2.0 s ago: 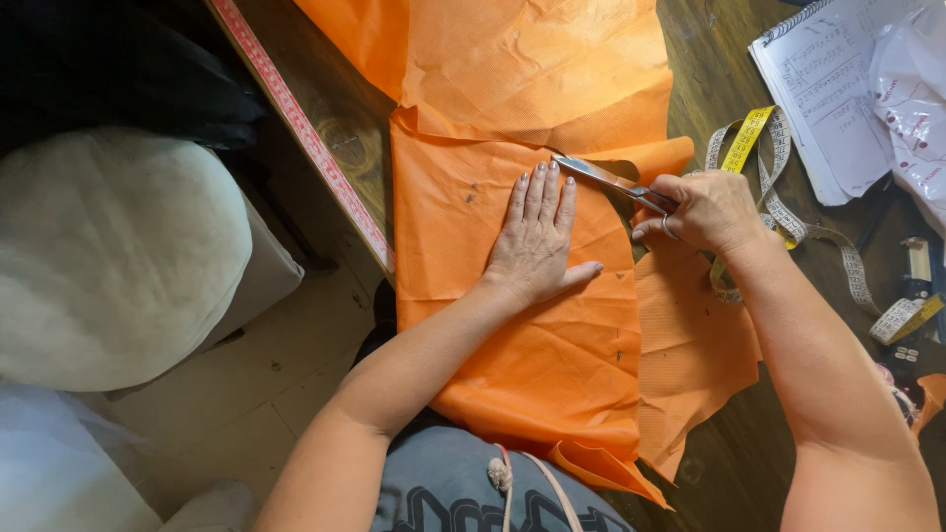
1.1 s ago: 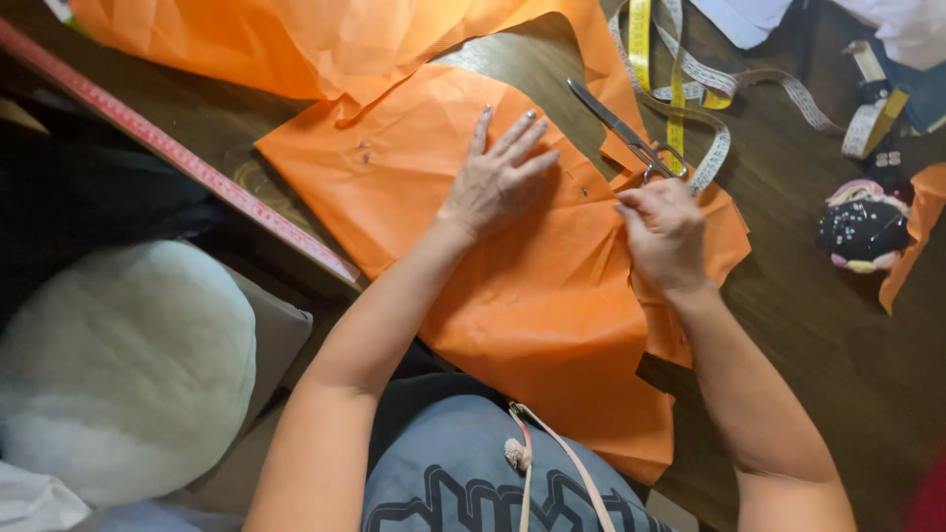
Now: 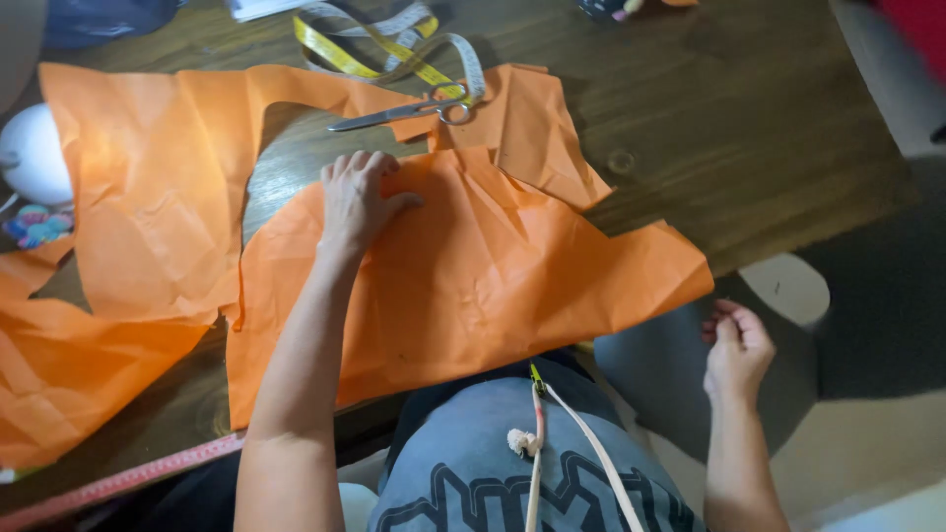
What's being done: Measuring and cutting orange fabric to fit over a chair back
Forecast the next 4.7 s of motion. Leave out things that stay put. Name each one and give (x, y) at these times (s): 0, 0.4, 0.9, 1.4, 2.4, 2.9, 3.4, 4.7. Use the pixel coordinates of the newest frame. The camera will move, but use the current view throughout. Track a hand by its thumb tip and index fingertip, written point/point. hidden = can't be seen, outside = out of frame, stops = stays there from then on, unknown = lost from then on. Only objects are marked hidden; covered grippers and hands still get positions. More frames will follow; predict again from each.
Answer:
shaped orange fabric panel: (451, 281) (594, 363) outside outside (826, 415) (772, 369) (728, 378) (729, 388)
left hand: (420, 202)/(391, 175) (593, 395)/(599, 393) outside (831, 411)/(807, 400) (704, 299)/(716, 302) (670, 300)/(675, 296) (644, 353)/(642, 353) (674, 301)/(663, 302)
right hand: (719, 316)/(715, 300) (647, 413)/(643, 401) outside/(761, 523) outside outside (878, 454)/(887, 457) (805, 494)/(788, 487) (823, 475)/(826, 475)

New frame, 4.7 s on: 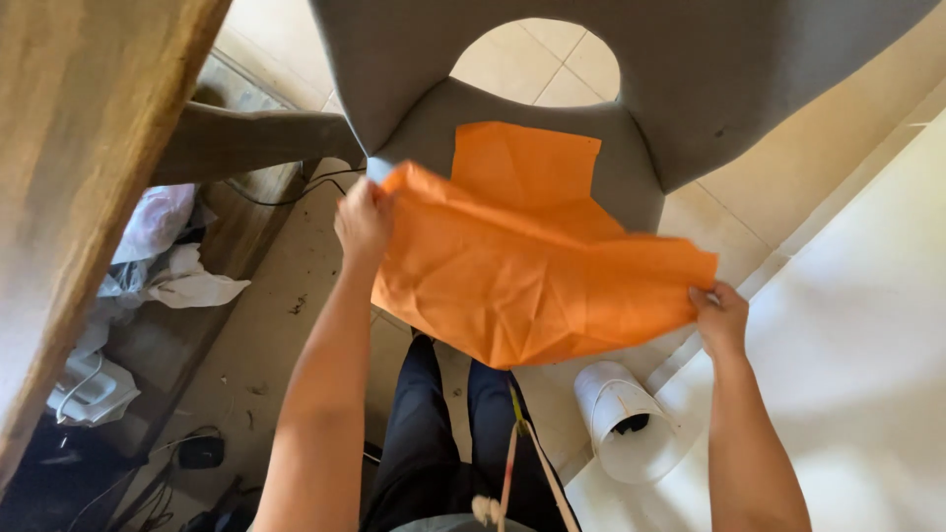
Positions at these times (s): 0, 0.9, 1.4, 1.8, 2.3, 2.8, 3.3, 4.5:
shaped orange fabric panel: (525, 259) (520, 219) (521, 209) (509, 226) (468, 324) (443, 401) (403, 479) (402, 475)
left hand: (390, 197)/(380, 208) (484, 93)/(467, 90) (412, 202)/(373, 176) (380, 252)/(377, 257) (341, 329)/(340, 330) (319, 407)/(310, 398) (293, 495)/(267, 463) (367, 498)/(360, 464)
right hand: (689, 286)/(696, 281) (605, 148)/(613, 148) (642, 246)/(659, 252) (630, 266)/(630, 285) (566, 380)/(572, 391) (549, 470)/(552, 475) outside outside

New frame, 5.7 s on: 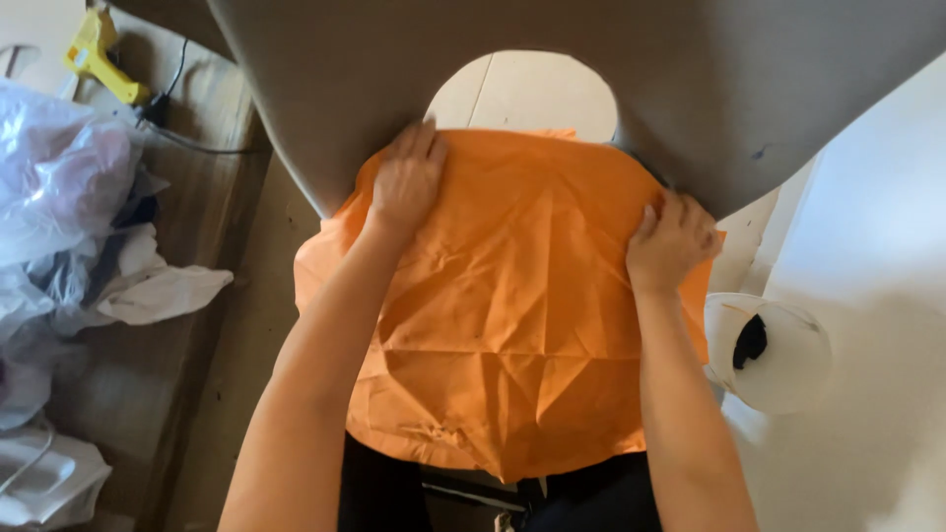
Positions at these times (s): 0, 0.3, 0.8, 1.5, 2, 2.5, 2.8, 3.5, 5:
shaped orange fabric panel: (510, 296) (523, 296) (539, 289) (541, 283) (541, 287) (545, 286) (548, 283) (529, 284) (447, 285)
left hand: (435, 147)/(433, 137) (538, 141)/(508, 140) (605, 143)/(598, 143) (649, 147)/(633, 147) (637, 142)/(629, 139) (645, 149)/(636, 143) (635, 135)/(630, 133) (610, 134)/(604, 135) (318, 234)/(314, 223)
right hand: (649, 206)/(665, 193) (693, 229)/(726, 225) (702, 255)/(697, 252) (716, 239)/(710, 248) (709, 241)/(712, 252) (698, 239)/(703, 252) (699, 237)/(703, 256) (697, 242)/(701, 256) (447, 133)/(437, 127)

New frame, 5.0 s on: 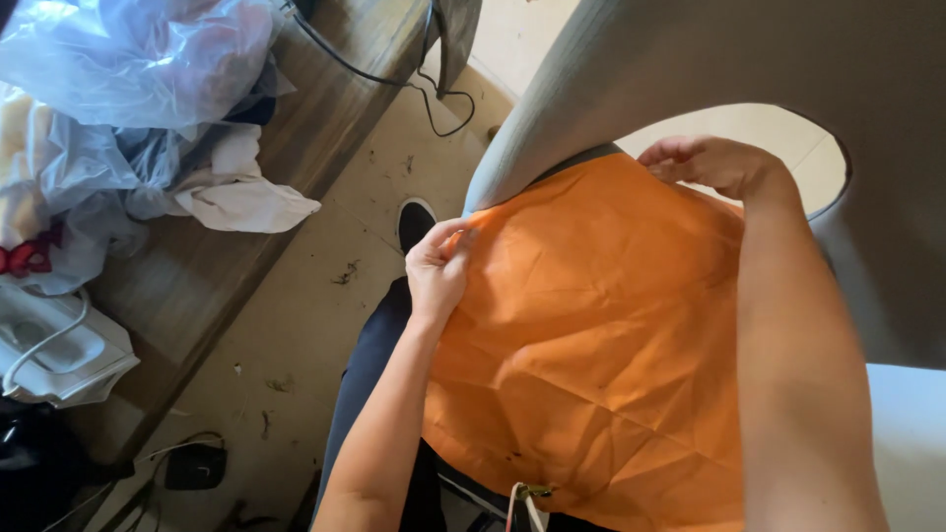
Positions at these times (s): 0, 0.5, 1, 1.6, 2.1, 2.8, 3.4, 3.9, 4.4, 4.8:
shaped orange fabric panel: (591, 340) (598, 341) (597, 333) (631, 336) (640, 356) (627, 361) (628, 356) (639, 367) (621, 348) (637, 351)
left hand: (471, 232)/(474, 220) (462, 248)/(465, 245) (441, 245)/(437, 242) (479, 217)/(477, 215) (487, 214)/(477, 222) (472, 221)/(466, 231) (474, 222)/(467, 231) (553, 246)/(565, 224) (572, 170)/(582, 162) (605, 156)/(601, 160)
right hand: (649, 172)/(633, 157) (638, 167)/(636, 168) (630, 137)/(625, 137) (824, 312)/(831, 306) (856, 382)/(875, 387) (816, 381)/(834, 385) (811, 369)/(825, 381) (843, 366)/(862, 360) (805, 266)/(808, 265) (817, 258)/(819, 261)

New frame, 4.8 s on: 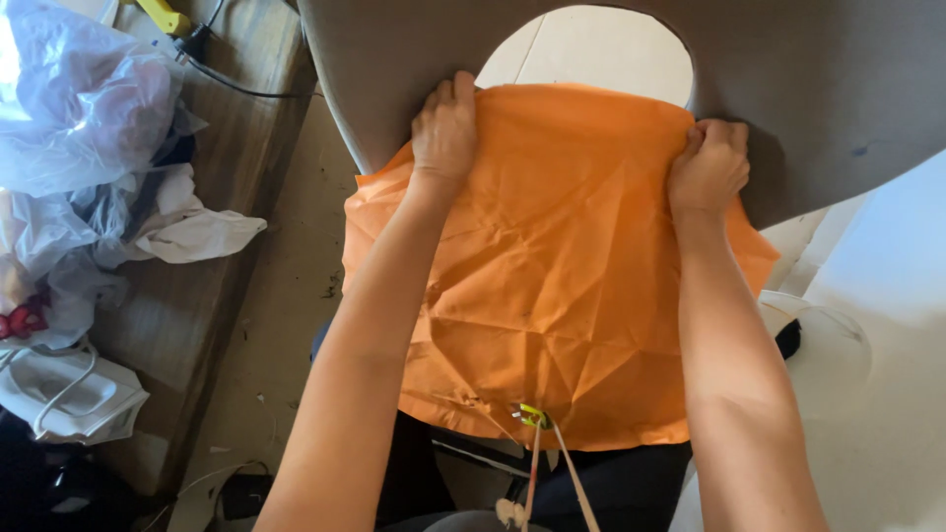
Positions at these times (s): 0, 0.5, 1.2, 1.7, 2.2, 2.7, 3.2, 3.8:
shaped orange fabric panel: (554, 266) (554, 270) (558, 282) (540, 300) (544, 333) (541, 349) (546, 337) (543, 351)
left hand: (466, 95)/(461, 99) (527, 150)/(485, 96) (439, 227)/(392, 178) (377, 331)/(346, 322) (383, 347)/(375, 349) (372, 347)/(369, 344) (372, 344)/(369, 348) (385, 392)/(350, 386)
right hand: (696, 134)/(698, 136) (675, 146)/(693, 126) (686, 218)/(726, 184) (700, 406)/(695, 401) (657, 393)/(672, 390) (660, 417)/(678, 415) (679, 405)/(690, 411) (663, 414)/(676, 426)

